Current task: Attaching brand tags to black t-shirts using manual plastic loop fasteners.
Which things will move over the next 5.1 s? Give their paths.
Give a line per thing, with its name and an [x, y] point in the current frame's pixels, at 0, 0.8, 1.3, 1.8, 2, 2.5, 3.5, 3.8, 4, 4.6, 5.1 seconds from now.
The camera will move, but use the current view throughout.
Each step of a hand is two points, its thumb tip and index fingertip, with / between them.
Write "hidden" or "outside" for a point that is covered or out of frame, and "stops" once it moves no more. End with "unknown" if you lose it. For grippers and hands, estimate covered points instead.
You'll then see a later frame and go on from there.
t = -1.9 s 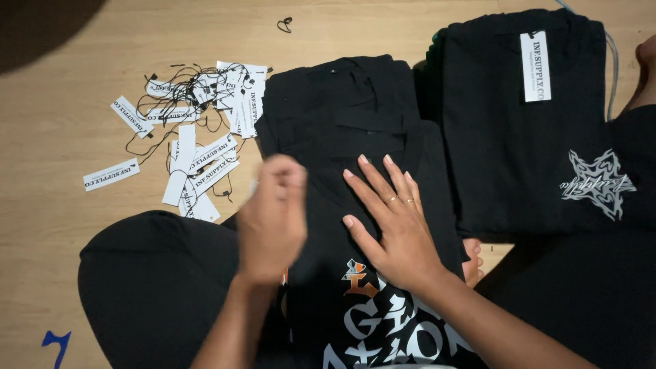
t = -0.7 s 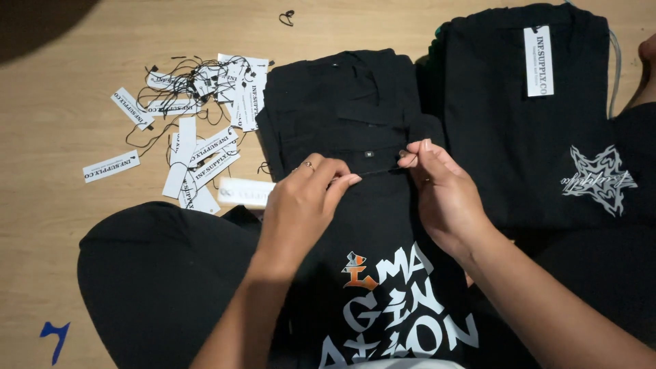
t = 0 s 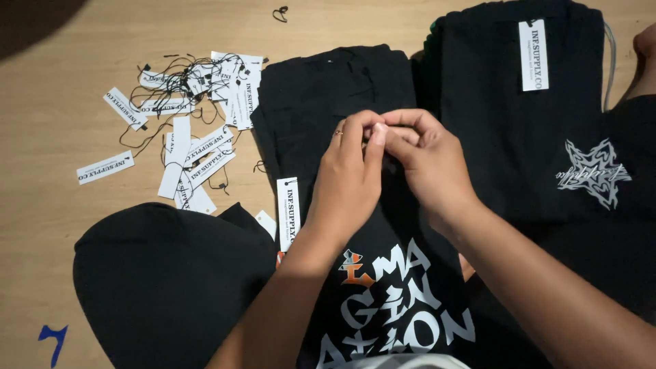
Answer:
white brand tag with black loop fastener: [288, 213] [285, 205] [284, 212] [281, 209] [281, 209] [281, 209] [281, 207] [280, 202] [279, 202] [280, 202] [281, 195]
left hand: [380, 132]/[380, 120] [360, 140]/[357, 136] [360, 139]/[358, 136] [360, 144]/[360, 139] [358, 143]/[356, 140] [356, 141]/[356, 139] [360, 144]/[364, 138] stops
right hand: [380, 130]/[385, 118] [377, 162]/[382, 140] [376, 146]/[373, 139] [369, 144]/[371, 140] [370, 153]/[368, 140] [374, 149]/[375, 143] [380, 149]/[377, 141] stops

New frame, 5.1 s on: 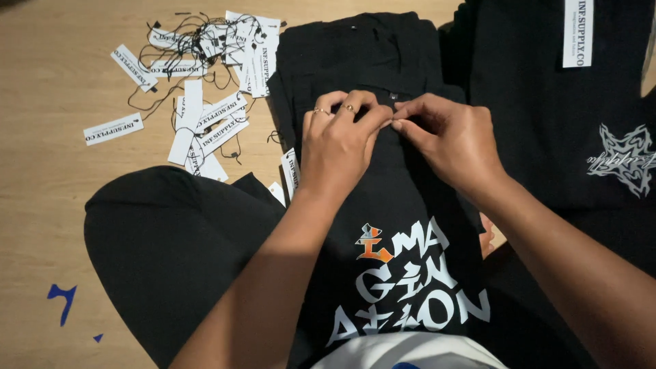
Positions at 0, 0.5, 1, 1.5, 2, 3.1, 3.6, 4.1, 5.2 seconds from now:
left hand: [380, 119]/[385, 117] [392, 116]/[394, 113] [392, 116]/[389, 116] [394, 115]/[390, 110] [391, 117]/[384, 117] [389, 116]/[385, 116] [388, 115]/[395, 111] [386, 116]/[391, 112] [382, 119]/[387, 114]

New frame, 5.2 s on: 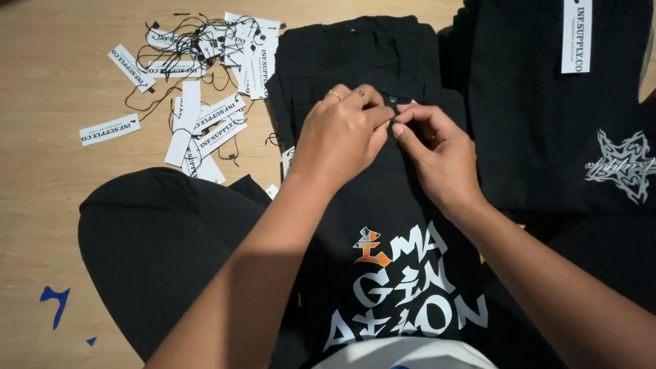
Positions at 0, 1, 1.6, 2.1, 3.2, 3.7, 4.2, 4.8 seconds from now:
white brand tag with black loop fastener: [288, 163] [289, 162] [288, 170] [287, 173] [288, 179] [288, 167] [288, 156] [288, 171]
left hand: [381, 123]/[387, 118] [382, 122]/[387, 117] [387, 124]/[389, 117] [388, 116]/[385, 111] [392, 116]/[389, 115] [390, 121]/[394, 119] [388, 128]/[383, 124] [383, 122]/[391, 121]

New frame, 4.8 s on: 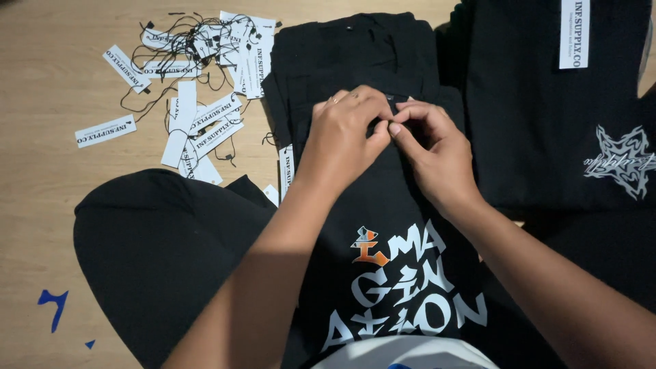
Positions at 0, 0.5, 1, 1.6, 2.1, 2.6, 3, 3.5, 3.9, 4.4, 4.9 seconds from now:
white brand tag with black loop fastener: [286, 173] [287, 179] [286, 180] [287, 180] [289, 178] [328, 156] [358, 138] [370, 163] [384, 156] [382, 122] [404, 164]
left hand: [381, 122]/[389, 121] [383, 125]/[387, 122] [384, 124]/[386, 118] [387, 124]/[393, 119] [385, 124]/[389, 120] [378, 127]/[371, 113] [375, 155]/[355, 132] [369, 125]/[368, 122] [377, 134]/[367, 119] [363, 128]/[364, 100] [385, 144]/[379, 138]
right hand: [392, 130]/[395, 122] [391, 128]/[394, 117] [396, 125]/[395, 123] [400, 124]/[397, 124] [413, 114]/[404, 113] [477, 80]/[472, 76] [419, 118]/[415, 114] [414, 122]/[405, 119] [414, 126]/[404, 124] [411, 125]/[402, 126] [413, 134]/[409, 132]

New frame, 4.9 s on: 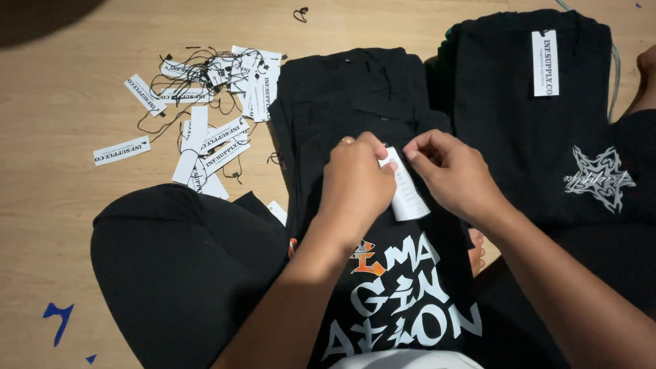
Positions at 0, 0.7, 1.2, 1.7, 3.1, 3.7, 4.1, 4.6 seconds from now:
white brand tag with black loop fastener: [404, 186] [395, 193] [385, 191] [386, 183] [385, 185] stops
left hand: [386, 167]/[381, 161] [396, 175]/[395, 163] [394, 176]/[394, 172] [400, 175]/[399, 170] [405, 173]/[385, 136] [398, 162]/[383, 143] [396, 160]/[381, 141] [394, 161]/[380, 147]
right hand: [412, 158]/[408, 156] [436, 176]/[428, 171] [427, 160]/[421, 157] [418, 161]/[410, 170] [419, 189]/[409, 187] [411, 196]/[410, 198] [403, 202]/[411, 208] [401, 198]/[404, 197]

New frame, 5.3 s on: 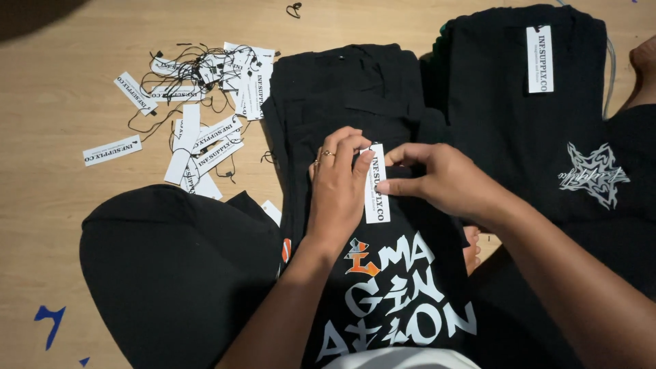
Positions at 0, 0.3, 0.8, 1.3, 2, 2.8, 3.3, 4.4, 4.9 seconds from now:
white brand tag with black loop fastener: [375, 183] [373, 187] [373, 187] [373, 187] [373, 187] [373, 187] [373, 187] [371, 166] [360, 141]
left hand: [372, 152]/[369, 143] [365, 155]/[369, 133] [360, 164]/[348, 125] [324, 149]/[310, 122] [310, 156]/[291, 154] [311, 159]/[289, 151] [319, 144]/[313, 145] [366, 183]/[377, 136] [364, 147]/[374, 114]
right hand: [382, 195]/[382, 176] [399, 171]/[402, 152] [399, 162]/[397, 125] [434, 150]/[444, 125] [440, 152]/[458, 143] [439, 160]/[450, 144] [425, 158]/[437, 150] [397, 170]/[387, 138] [391, 175]/[376, 140]

